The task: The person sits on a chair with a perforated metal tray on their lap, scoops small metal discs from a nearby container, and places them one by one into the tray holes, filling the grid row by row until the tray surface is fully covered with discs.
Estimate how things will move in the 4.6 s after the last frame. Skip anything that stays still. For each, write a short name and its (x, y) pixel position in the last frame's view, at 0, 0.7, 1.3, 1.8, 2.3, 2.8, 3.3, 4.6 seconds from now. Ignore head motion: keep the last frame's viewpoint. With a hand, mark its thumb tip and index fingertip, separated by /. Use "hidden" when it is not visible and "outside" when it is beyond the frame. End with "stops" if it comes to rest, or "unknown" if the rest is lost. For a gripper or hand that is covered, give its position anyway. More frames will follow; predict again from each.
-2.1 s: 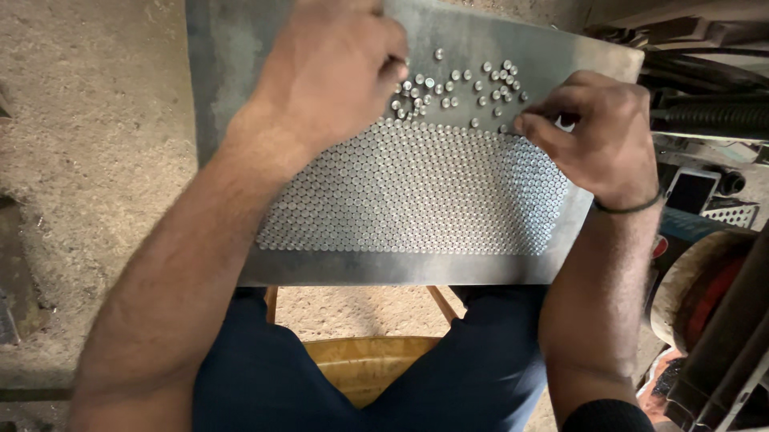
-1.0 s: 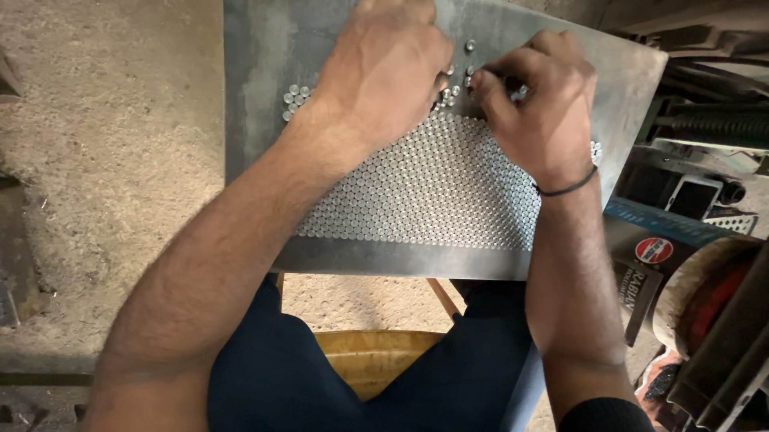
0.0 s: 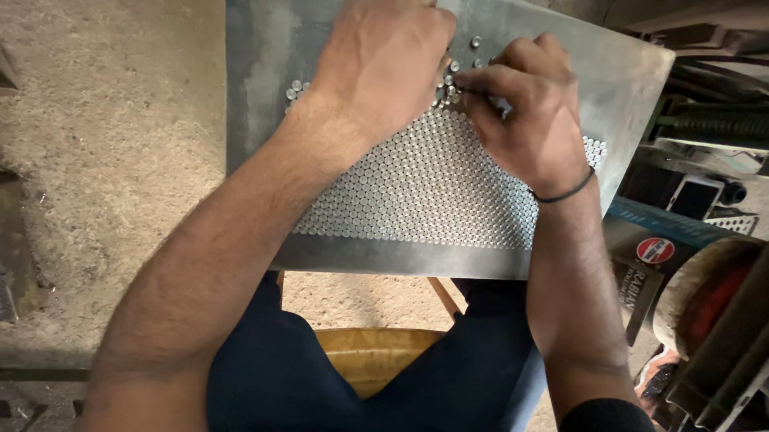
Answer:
bunch of small loose metal discs: (454, 84) (519, 74) (519, 74) (509, 75) (500, 76) (484, 77) (470, 78) (468, 94)
left hand: (439, 57)/(430, 47) (456, 95)/(445, 91) (438, 75)/(434, 70) (459, 90)/(451, 83) (450, 64)/(443, 56) (448, 94)/(437, 87) (449, 83)/(433, 62) (403, 40)/(395, 27)
right hand: (474, 94)/(467, 82) (760, 70)/outside (527, 62)/(533, 44) (485, 76)/(484, 63) (500, 68)/(505, 57) (479, 98)/(484, 91) (473, 86)/(484, 84) (540, 55)/(535, 49)

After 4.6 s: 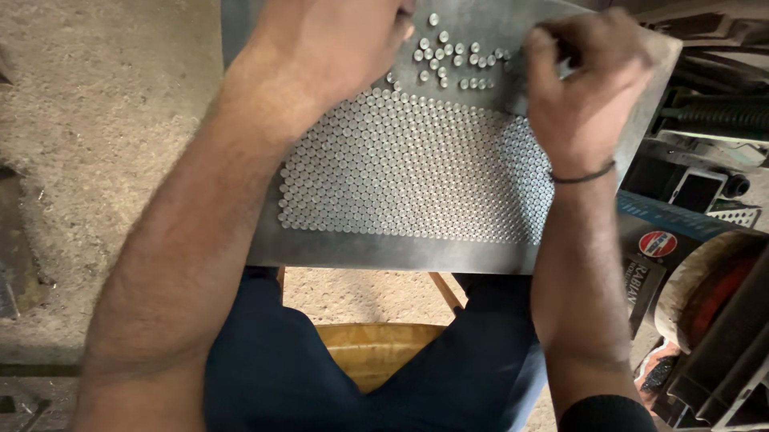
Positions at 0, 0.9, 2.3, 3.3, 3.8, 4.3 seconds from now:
perforated metal tray: (435, 144) (442, 150) (401, 141) stops
left hand: (404, 31)/(395, 17) outside (292, 73)/(283, 26) (294, 81)/(282, 36) stops
right hand: (545, 45)/(539, 40) (592, 59)/(593, 44) (355, 52)/(308, 37) (340, 75)/(264, 49) (351, 73)/(299, 60) (370, 73)/(327, 68)

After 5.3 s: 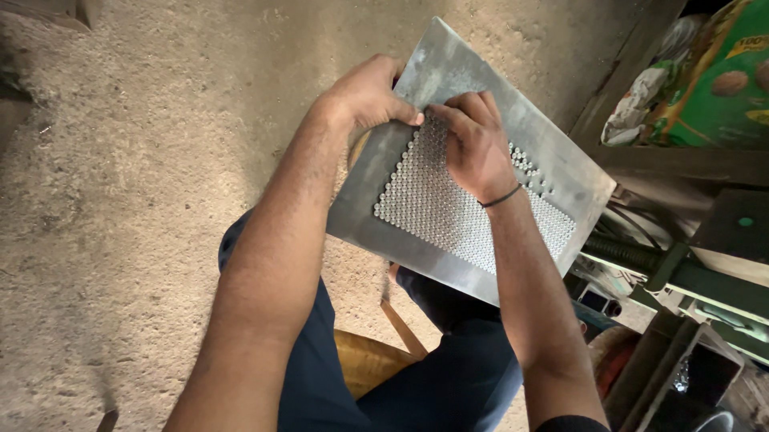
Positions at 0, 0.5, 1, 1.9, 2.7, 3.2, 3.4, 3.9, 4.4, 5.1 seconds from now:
right hand: (456, 130)/(433, 108) (462, 130)/(439, 112) (479, 144)/(458, 121) (484, 143)/(469, 126) (486, 144)/(465, 131) (496, 145)/(478, 135) (504, 148)/(489, 139) (506, 153)/(495, 144) (504, 156)/(488, 146) (514, 159)/(497, 145)

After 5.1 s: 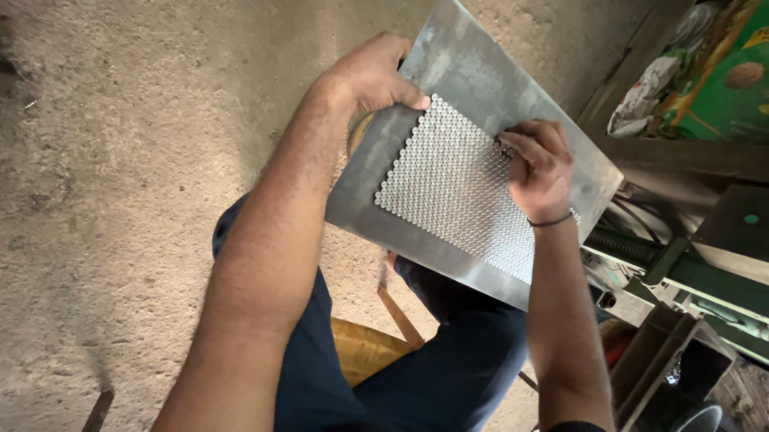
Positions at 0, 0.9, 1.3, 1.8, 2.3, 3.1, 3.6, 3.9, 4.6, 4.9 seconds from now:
bunch of small loose metal discs: hidden hidden hidden (528, 162) (527, 163) (536, 173) (540, 176) (549, 184) stops
left hand: (422, 107)/(420, 75) (423, 107)/(423, 75) (430, 97)/(423, 71) (414, 11)/(391, 17) (399, 14)/(383, 16) (401, 14)/(388, 30) (398, 20)/(387, 31) (406, 23)/(394, 38) (409, 25)/(395, 44) (412, 25)/(399, 44)
right hand: (522, 149)/(505, 134) (527, 156)/(511, 144) (539, 163)/(521, 147) (549, 171)/(538, 163) (552, 184)/(542, 164) (567, 191)/(557, 176) (568, 189)/(559, 180) (581, 198)/(571, 185) (583, 204)/(570, 191) (583, 203)/(571, 191)

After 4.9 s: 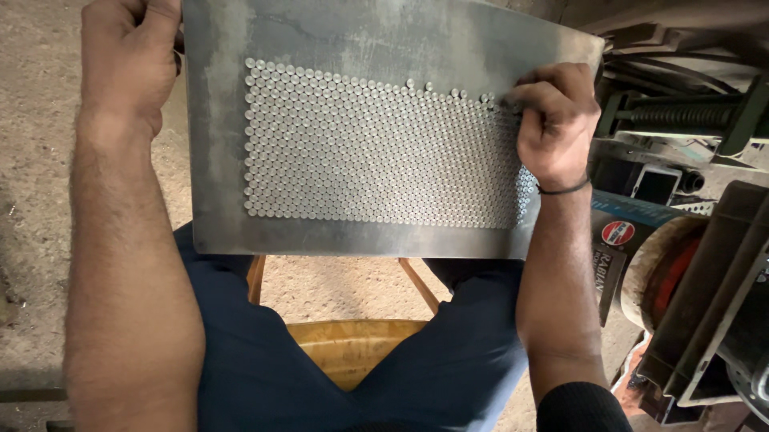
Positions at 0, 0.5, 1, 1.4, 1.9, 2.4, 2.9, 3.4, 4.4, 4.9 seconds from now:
bunch of small loose metal discs: (490, 98) (485, 97) (462, 96) stops
left hand: outside/(193, 13) outside/(192, 14) outside/(192, 11) outside/(192, 10) outside/(190, 4) outside outside (177, 1)/(183, 0) (179, 6)/(181, 1) (180, 6)/(181, 3)
right hand: (537, 106)/(513, 98) (536, 106)/(509, 97) (550, 112)/(527, 105) (548, 116)/(522, 104) (556, 114)/(535, 105) (564, 121)/(537, 109) (562, 119)/(537, 106) (559, 107)/(537, 94) (600, 124)/(568, 102) (581, 127)/(553, 113)

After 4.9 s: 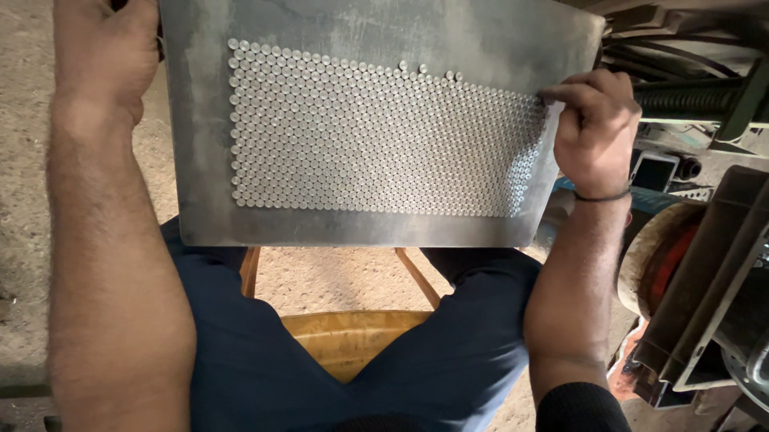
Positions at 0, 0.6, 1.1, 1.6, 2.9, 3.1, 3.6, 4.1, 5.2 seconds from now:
bunch of small loose metal discs: (436, 71) (436, 71) (440, 72) (427, 69) (471, 60) (482, 58) hidden hidden hidden
right hand: (580, 110)/(551, 96) (578, 112)/(551, 95) (504, 101)/(477, 82) (507, 93)/(470, 67) (496, 75)/(448, 55) (532, 57)/(520, 29) (532, 50)/(528, 36) (579, 115)/(580, 95) (581, 130)/(571, 113)

